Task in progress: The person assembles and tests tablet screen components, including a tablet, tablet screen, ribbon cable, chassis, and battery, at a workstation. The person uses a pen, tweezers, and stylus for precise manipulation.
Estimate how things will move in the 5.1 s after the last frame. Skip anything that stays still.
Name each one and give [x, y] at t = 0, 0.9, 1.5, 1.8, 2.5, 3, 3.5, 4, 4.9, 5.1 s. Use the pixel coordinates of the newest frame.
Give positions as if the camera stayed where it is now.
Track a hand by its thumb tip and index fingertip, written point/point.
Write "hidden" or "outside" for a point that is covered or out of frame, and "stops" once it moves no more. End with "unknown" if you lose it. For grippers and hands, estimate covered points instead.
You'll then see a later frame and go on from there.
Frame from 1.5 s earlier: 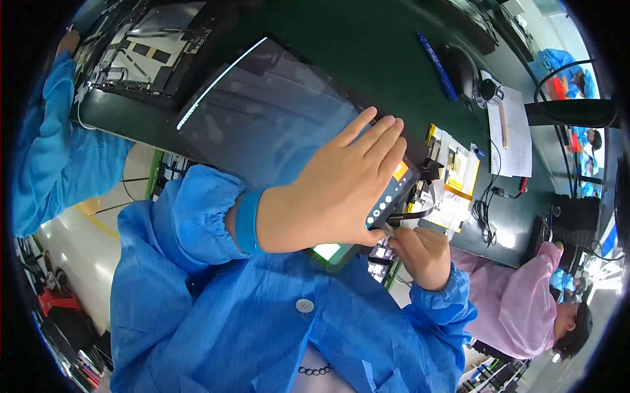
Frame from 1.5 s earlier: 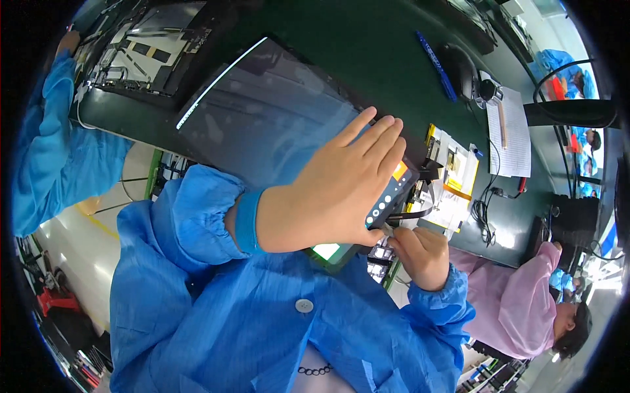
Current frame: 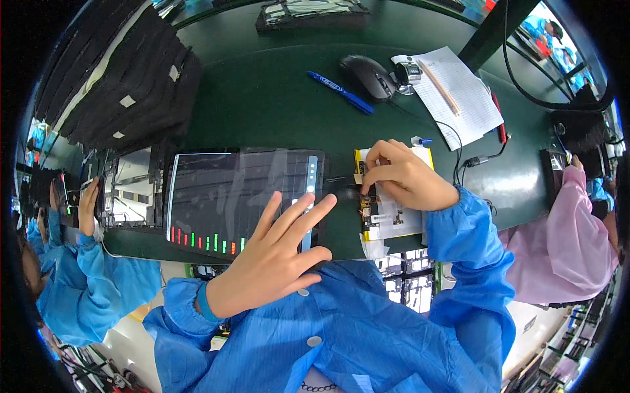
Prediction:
black tablet screen assembly: [246, 203] [246, 203] [246, 203] [244, 208] [262, 166] [270, 208] [270, 208] [270, 208] [269, 207] [261, 210]
blue marker pen: [342, 92] [342, 92] [342, 92] [342, 92] [342, 92] [324, 83] [431, 207] [378, 282] [383, 290] [372, 288]
left hand: [313, 282]/[321, 259] [366, 197]/[363, 197] [311, 172]/[320, 106] [267, 275]/[266, 214] [253, 152]/[259, 136] [278, 135]/[291, 106] [308, 271]/[303, 186] [310, 273]/[308, 191] [227, 265]/[181, 191] [223, 262]/[177, 192]
right hand: [384, 183]/[370, 190] [398, 225]/[383, 206] [401, 226]/[382, 207] [331, 269]/[319, 235] [294, 223]/[245, 187] [343, 104]/[325, 88] [378, 207]/[362, 156] [343, 253]/[354, 250] [366, 252]/[364, 243] [352, 257]/[349, 249]

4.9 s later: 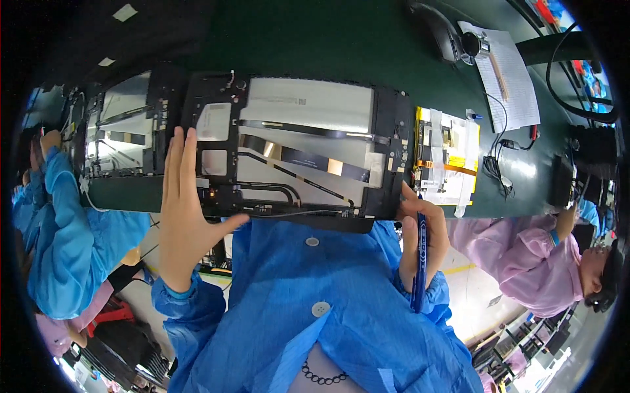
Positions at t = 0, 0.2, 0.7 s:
left hand: [244, 217]/[193, 129] [239, 213]/[186, 129] [249, 214]/[205, 125]
right hand: [406, 217]/[406, 207] [391, 219]/[388, 209] [385, 224]/[400, 206]

